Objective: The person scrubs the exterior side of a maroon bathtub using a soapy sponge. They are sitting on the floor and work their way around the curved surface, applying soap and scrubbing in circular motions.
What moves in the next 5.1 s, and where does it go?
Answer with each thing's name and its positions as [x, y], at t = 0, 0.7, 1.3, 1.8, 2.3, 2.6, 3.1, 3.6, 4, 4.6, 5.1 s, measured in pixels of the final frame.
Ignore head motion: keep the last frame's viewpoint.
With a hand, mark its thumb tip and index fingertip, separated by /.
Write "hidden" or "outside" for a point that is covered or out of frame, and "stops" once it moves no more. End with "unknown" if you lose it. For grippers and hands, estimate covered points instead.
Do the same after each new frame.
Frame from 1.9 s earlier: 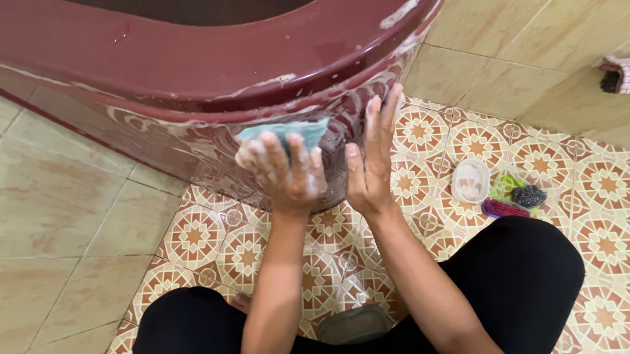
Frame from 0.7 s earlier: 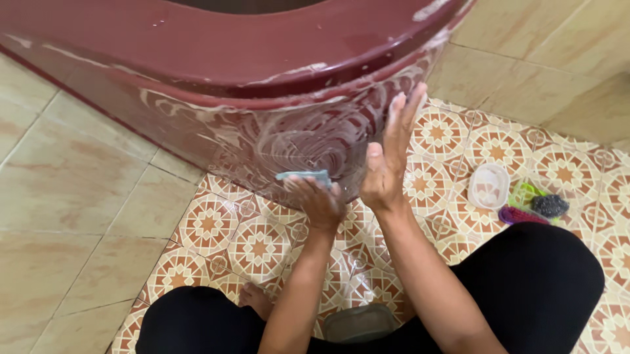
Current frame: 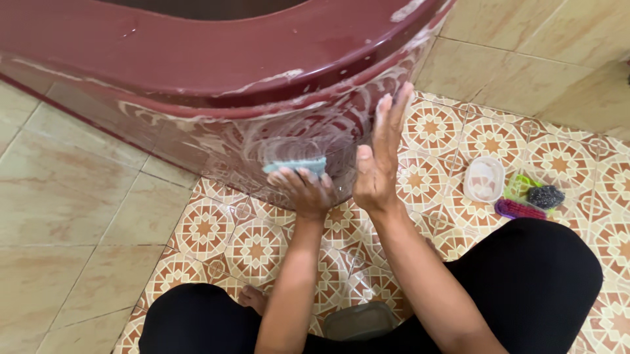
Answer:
light blue sponge: [297, 167] [307, 167] [294, 167] [285, 183] [330, 181] [308, 182] [332, 172] [307, 197] [326, 193] [305, 193] [341, 162]
left hand: [323, 176]/[300, 169] [332, 174]/[305, 167] [324, 174]/[290, 170] [321, 187]/[277, 181] [350, 194]/[323, 180] [323, 201]/[303, 190] [353, 185]/[332, 175] [334, 195]/[301, 197] [362, 193]/[326, 194] [328, 192]/[299, 195] [363, 176]/[341, 166]
right hand: [365, 145]/[386, 96] [365, 152]/[385, 100] [367, 150]/[388, 101] [361, 157]/[385, 116] [410, 135]/[414, 113] [356, 149]/[401, 118] [368, 167]/[386, 148] [358, 167]/[383, 138] [353, 171]/[393, 122] [368, 160]/[396, 115] [376, 162]/[403, 112]

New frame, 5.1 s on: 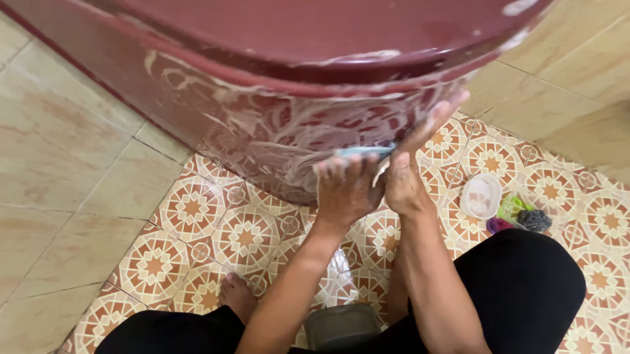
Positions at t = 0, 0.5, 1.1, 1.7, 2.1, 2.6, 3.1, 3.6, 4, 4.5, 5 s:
light blue sponge: [362, 152] [320, 129] [382, 102] [313, 119] [327, 124] [309, 157] [304, 165] [290, 192] [312, 179] [294, 196] [259, 185]
left hand: [379, 170]/[365, 156] [353, 157]/[327, 135] [394, 142]/[396, 107] [338, 158]/[315, 125] [351, 162]/[329, 129] [347, 172]/[311, 160] [345, 181]/[306, 171] [331, 199]/[281, 187] [352, 198]/[307, 183] [327, 198]/[286, 193] [274, 187]/[254, 186]
right hand: [408, 156]/[446, 109] [481, 133]/[468, 86] [499, 132]/[476, 82] [381, 166]/[380, 129] [380, 174]/[384, 117] [362, 194]/[378, 130] [417, 172]/[451, 106] [373, 155]/[447, 111] [441, 105]/[444, 103] [437, 108]/[438, 104] [407, 116]/[462, 115]

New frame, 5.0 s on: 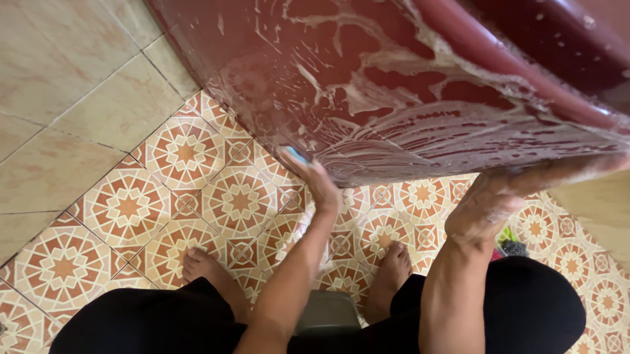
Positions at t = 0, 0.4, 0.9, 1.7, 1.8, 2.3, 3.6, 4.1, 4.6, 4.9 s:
light blue sponge: [297, 155] [316, 178] [291, 146] [296, 155] [327, 179] [337, 191] [357, 192] [390, 183] [407, 180] [434, 171]
left hand: [321, 163]/[285, 153] [291, 167]/[305, 167] [293, 153]/[280, 141] [274, 145]/[290, 130] [298, 157]/[310, 149] [304, 163]/[334, 151] [298, 163]/[310, 174] [296, 166]/[305, 173] [300, 162]/[318, 165] [289, 164]/[305, 155]
right hand: [507, 131]/[607, 152] [492, 125]/[602, 163] [571, 171]/[618, 162] [515, 206]/[614, 173] [519, 202]/[614, 169] [439, 177]/[435, 167] [345, 196]/[344, 184] [372, 186]/[391, 173] [392, 183]/[418, 170] [395, 189]/[446, 168]

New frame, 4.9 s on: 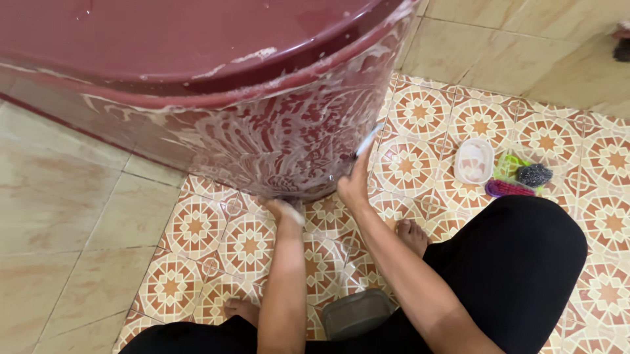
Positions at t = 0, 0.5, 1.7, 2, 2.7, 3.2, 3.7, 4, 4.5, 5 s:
light blue sponge: [367, 142] [347, 141] [363, 150] [368, 154] [360, 164] [372, 135] [364, 129] [362, 146] [341, 131] [356, 167]
left hand: [258, 193]/[274, 178] [254, 190]/[266, 172] [263, 193]/[275, 179] [266, 195]/[282, 182] [264, 198]/[282, 190] [266, 198]/[285, 189] [266, 185]/[283, 172] [244, 183]/[256, 160] [244, 179]/[261, 151] [246, 182]/[258, 157]
right hand: [344, 173]/[373, 134] [333, 180]/[348, 142] [344, 174]/[372, 145] [353, 174]/[370, 141] [348, 175]/[359, 149] [357, 166]/[375, 127] [345, 170]/[374, 126] [341, 179]/[371, 138] [316, 174]/[341, 130] [348, 168]/[361, 156]

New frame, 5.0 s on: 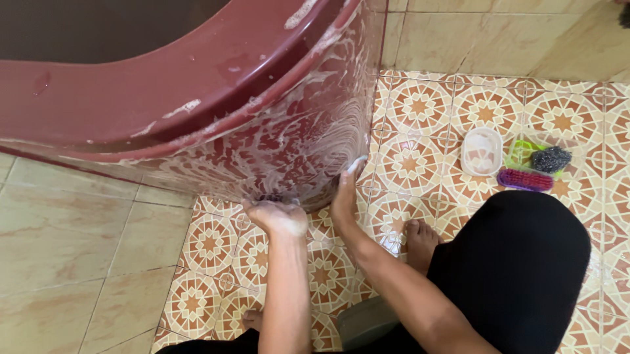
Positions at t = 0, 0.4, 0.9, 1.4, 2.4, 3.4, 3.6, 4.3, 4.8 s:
light blue sponge: [355, 165] [342, 145] [359, 144] [359, 163] [367, 149] [364, 165] [371, 151] [365, 133] [344, 125]
left hand: [240, 193]/[253, 167] [240, 189]/[257, 159] [238, 193]/[252, 170] [250, 193]/[264, 173] [256, 194]/[269, 179] [248, 199]/[258, 179] [253, 199]/[260, 179] [247, 205]/[256, 179] [247, 206]/[261, 177]
right hand: [345, 168]/[361, 153] [331, 176]/[341, 141] [350, 158]/[363, 141] [366, 157]/[364, 155] [376, 152]/[365, 145] [367, 162]/[365, 156] [369, 154]/[372, 143] [361, 137]/[368, 119] [329, 155]/[359, 113]

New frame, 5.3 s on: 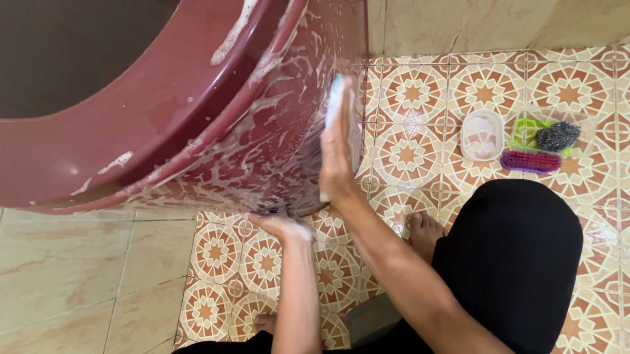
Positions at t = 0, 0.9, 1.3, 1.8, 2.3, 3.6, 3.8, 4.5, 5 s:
light blue sponge: [335, 102] [340, 85] [342, 109] [289, 119] [310, 27] [272, 46] [285, 98] [305, 99] [352, 91]
left hand: [241, 218]/[253, 192] [236, 220]/[239, 209] [223, 219]/[190, 213] [223, 215]/[189, 210] [225, 206]/[192, 205] [230, 205]/[198, 208] [230, 211]/[191, 214] [254, 215]/[214, 204] [246, 225]/[207, 220]
right hand: [330, 132]/[347, 90] [333, 116]/[350, 75] [331, 128]/[351, 89] [274, 166]/[303, 101] [295, 95]/[328, 15] [264, 126]/[281, 47] [275, 144]/[296, 68] [294, 154]/[304, 77] [350, 107]/[356, 75]

